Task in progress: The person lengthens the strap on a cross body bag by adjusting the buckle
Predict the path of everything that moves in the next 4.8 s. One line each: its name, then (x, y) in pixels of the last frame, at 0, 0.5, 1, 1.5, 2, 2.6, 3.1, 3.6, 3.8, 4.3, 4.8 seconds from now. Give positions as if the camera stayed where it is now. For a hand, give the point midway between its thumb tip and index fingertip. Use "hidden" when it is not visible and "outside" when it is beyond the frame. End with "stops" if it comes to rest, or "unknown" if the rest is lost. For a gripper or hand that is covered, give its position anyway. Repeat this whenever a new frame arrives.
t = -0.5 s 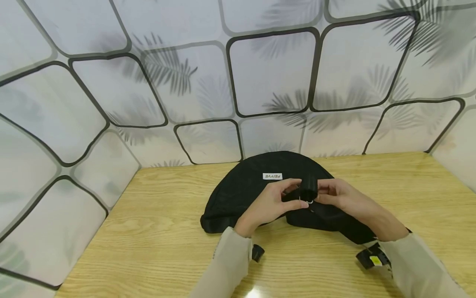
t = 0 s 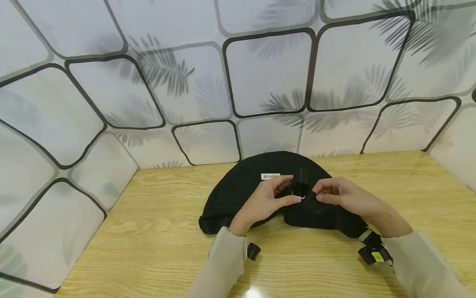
left hand: (297, 186) (308, 195) (307, 195) (306, 196) (303, 197) (295, 203) (289, 206) (282, 210) (274, 210) (274, 219) (287, 213)
right hand: (314, 198) (310, 190) (304, 189) (300, 193) (311, 195) (335, 200) (355, 203) (359, 211) (364, 211) (360, 216) (376, 215)

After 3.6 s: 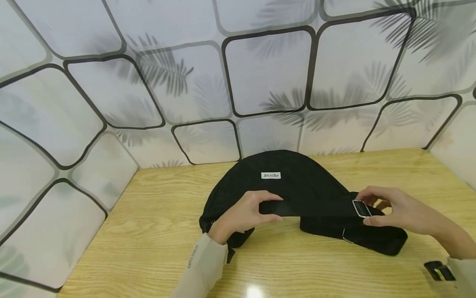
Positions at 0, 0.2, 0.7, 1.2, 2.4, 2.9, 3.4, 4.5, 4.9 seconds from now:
left hand: (282, 209) (274, 209) (274, 218) (287, 212) (315, 218) (307, 217) (285, 226) (249, 234) (242, 235)
right hand: (359, 210) (364, 210) (360, 214) (376, 214) (381, 233) (376, 236) (383, 225) (399, 217) (400, 216)

